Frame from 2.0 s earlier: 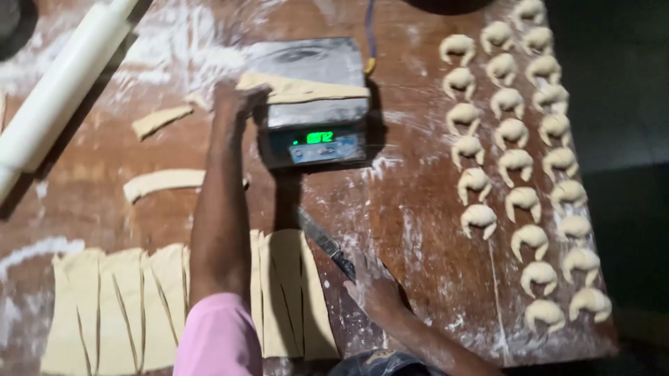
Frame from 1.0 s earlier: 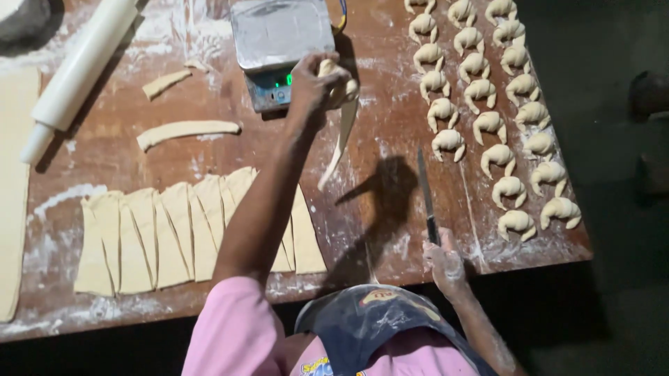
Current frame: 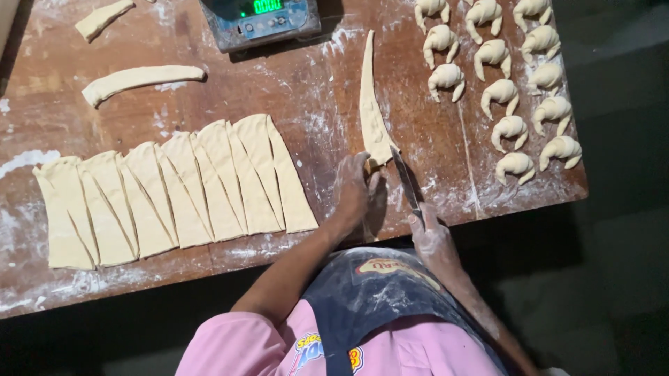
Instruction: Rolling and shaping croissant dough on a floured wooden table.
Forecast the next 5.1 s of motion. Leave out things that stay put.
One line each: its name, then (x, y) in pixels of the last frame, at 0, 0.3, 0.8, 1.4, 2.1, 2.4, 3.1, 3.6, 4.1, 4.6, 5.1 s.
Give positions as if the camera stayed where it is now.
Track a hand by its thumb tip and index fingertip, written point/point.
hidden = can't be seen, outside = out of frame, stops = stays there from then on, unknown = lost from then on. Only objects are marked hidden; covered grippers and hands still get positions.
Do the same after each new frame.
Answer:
black-handled knife: (407, 186) (403, 192) (399, 193) (429, 171) (434, 184) stops
croissant dough triangle: (372, 115) (375, 115) (376, 118) (355, 118) (351, 118) (351, 116) (351, 114) (352, 113) (360, 149) (361, 140) (360, 125)
left hand: (379, 175)/(367, 156) (386, 169)/(378, 159) (383, 171)/(377, 163) (366, 173)/(353, 155) (343, 154)/(338, 149) (351, 164)/(345, 159) (338, 151)/(337, 146) (357, 167)/(345, 139) (362, 194)/(346, 169) (376, 178)/(338, 136) (371, 154)/(331, 111)
right hand: (413, 221)/(417, 208) (406, 221)/(412, 214) (403, 225)/(409, 220) (425, 193)/(435, 175) (375, 147)/(378, 144) (371, 159)/(371, 145) (378, 150)/(375, 138) (367, 166)/(372, 133) (395, 192)/(380, 164) (363, 168)/(384, 124) (367, 149)/(385, 107)

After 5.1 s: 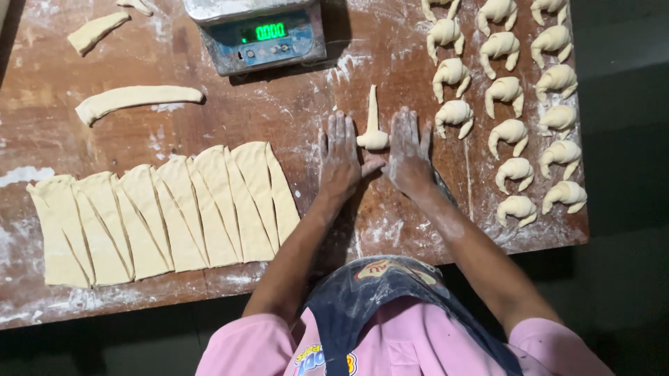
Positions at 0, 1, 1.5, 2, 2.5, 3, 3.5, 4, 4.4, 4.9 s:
black-handled knife: (445, 190) (445, 190) (445, 190) (445, 190) (445, 190) (445, 190) (445, 190) (416, 210) (383, 191) (423, 213)
croissant dough triangle: (373, 135) (371, 102) (369, 93) (364, 73) (365, 70) (440, 134) (499, 153) (467, 158) stops
croissant dough triangle: (284, 207) (284, 207) (284, 207) (284, 207) (284, 207) (284, 207) (284, 207) (284, 207) (263, 196) (285, 215)
left hand: (384, 166)/(345, 121) (381, 138)/(342, 96) (377, 127)/(333, 80) (380, 111)/(341, 67) (348, 87)/(342, 67) (415, 157)/(409, 141) (448, 179)/(457, 168) (345, 208)/(347, 196) (275, 246)/(267, 224) (291, 248)/(282, 237)
right hand: (379, 158)/(400, 117) (369, 128)/(398, 92) (369, 117)/(403, 76) (386, 107)/(395, 65) (376, 95)/(378, 54) (430, 158)/(434, 135) (473, 175)/(490, 148) (428, 241)/(430, 222) (398, 223)/(397, 200) (294, 242)/(294, 238)

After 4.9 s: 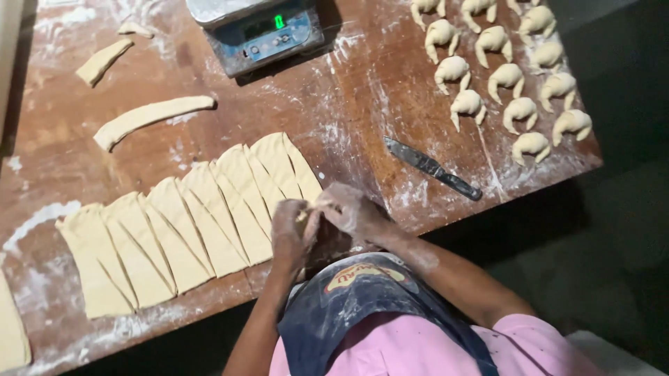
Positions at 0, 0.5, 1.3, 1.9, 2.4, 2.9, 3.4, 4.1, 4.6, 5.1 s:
black-handled knife: (432, 168) (432, 168) (432, 168) (432, 168) (440, 163) (453, 173) (448, 172) (428, 175) (408, 182) (419, 195)
croissant dough triangle: (308, 186) (330, 160) outside outside outside outside (355, 70) (376, 110) (385, 110) (384, 112)
left hand: (320, 216)/(310, 208) (337, 173)/(339, 159) outside outside outside outside (340, 7)/(343, 0) (384, 163)/(379, 154) (392, 155)/(388, 148) (392, 155)/(384, 149)
right hand: (322, 209)/(321, 205) (337, 191)/(332, 178) outside (373, 6)/(375, 9) (446, 172)/(459, 149) (458, 197)/(469, 187) (456, 203)/(466, 193) (430, 201)/(429, 200) (411, 207)/(417, 206) (427, 218)/(432, 215)

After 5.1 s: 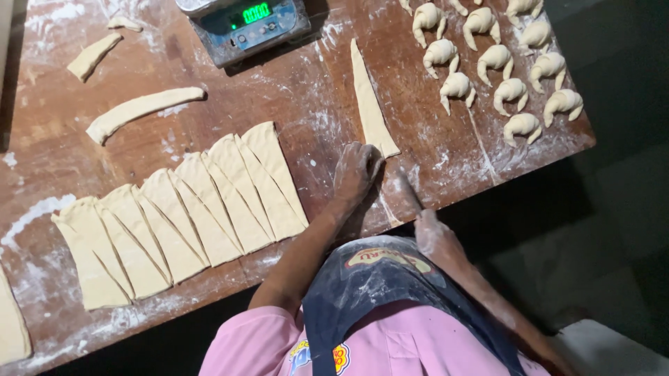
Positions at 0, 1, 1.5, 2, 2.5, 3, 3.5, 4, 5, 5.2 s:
black-handled knife: (411, 196) (482, 111) stops
croissant dough triangle: (372, 115) (370, 100) (372, 96) (369, 95) (367, 91) (369, 101) (369, 106) (371, 109) (371, 95) (369, 83)
left hand: (381, 159)/(373, 154) (366, 143)/(358, 145) (374, 142)/(365, 141) (367, 144)/(364, 131) (380, 149)/(365, 125) (354, 141)/(355, 119) (387, 133)/(342, 97) (390, 142)/(346, 104) (391, 145)/(349, 106) (387, 124)/(342, 82)
right hand: (419, 219)/(425, 216) (394, 131)/(398, 129) (395, 132)/(396, 126) (392, 130)/(393, 118) (395, 142)/(390, 113) (397, 137)/(385, 114) (376, 127)/(389, 84) (379, 133)/(392, 94) (373, 134)/(387, 97) (369, 110)/(392, 69)

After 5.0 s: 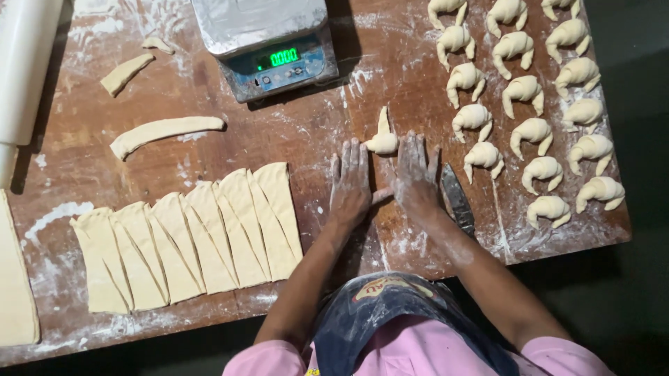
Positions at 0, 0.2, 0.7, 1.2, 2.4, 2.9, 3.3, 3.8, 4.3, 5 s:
black-handled knife: (459, 206) (459, 206) (459, 206) (459, 206) (459, 206) (459, 206) (459, 206) (459, 206) (430, 201) (422, 213)
croissant dough triangle: (384, 141) (384, 130) (380, 110) (383, 109) (473, 188) (489, 191) (479, 184) (490, 175) stops
croissant dough triangle: (276, 195) (276, 195) (276, 195) (276, 195) (276, 195) (276, 195) (276, 195) (276, 195) (278, 172) (338, 155)
left hand: (395, 192)/(360, 148) (394, 171)/(357, 124) (390, 145)/(354, 89) (390, 147)/(348, 94) (461, 198)/(458, 188) (473, 206)/(472, 185) (465, 200)/(463, 186) (383, 183)/(376, 172) (269, 142)/(266, 137) (329, 145)/(330, 124)
right hand: (381, 176)/(400, 142) (380, 153)/(410, 117) (370, 129)/(409, 76) (386, 132)/(414, 85) (489, 199)/(492, 174) (504, 210)/(513, 179) (489, 198)/(494, 173) (483, 214)/(494, 198) (447, 215)/(453, 199) (348, 187)/(345, 178)

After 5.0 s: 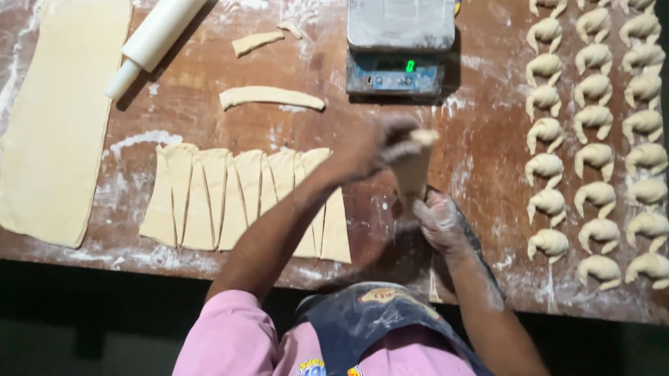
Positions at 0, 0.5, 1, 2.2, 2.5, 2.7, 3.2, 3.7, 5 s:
black-handled knife: (476, 251) (476, 251) (476, 251) (480, 264) (477, 234) (528, 198) hidden hidden (488, 283)
croissant dough triangle: (413, 167) (383, 33) (378, 9) (394, 20) (424, 39) (411, 95) (453, 107) (439, 194) (471, 209)
left hand: (417, 151)/(421, 135) outside outside/(311, 8) outside outside (431, 32)/(441, 22) (433, 124)/(424, 130) (418, 227)/(424, 214) (465, 254)/(464, 242)
right hand: (406, 202)/(403, 195) (466, 68)/(462, 74) (472, 72)/(470, 74) (472, 272)/(479, 272) (469, 264)/(476, 263) (501, 230)/(509, 229) outside outside (477, 312)/(481, 312)

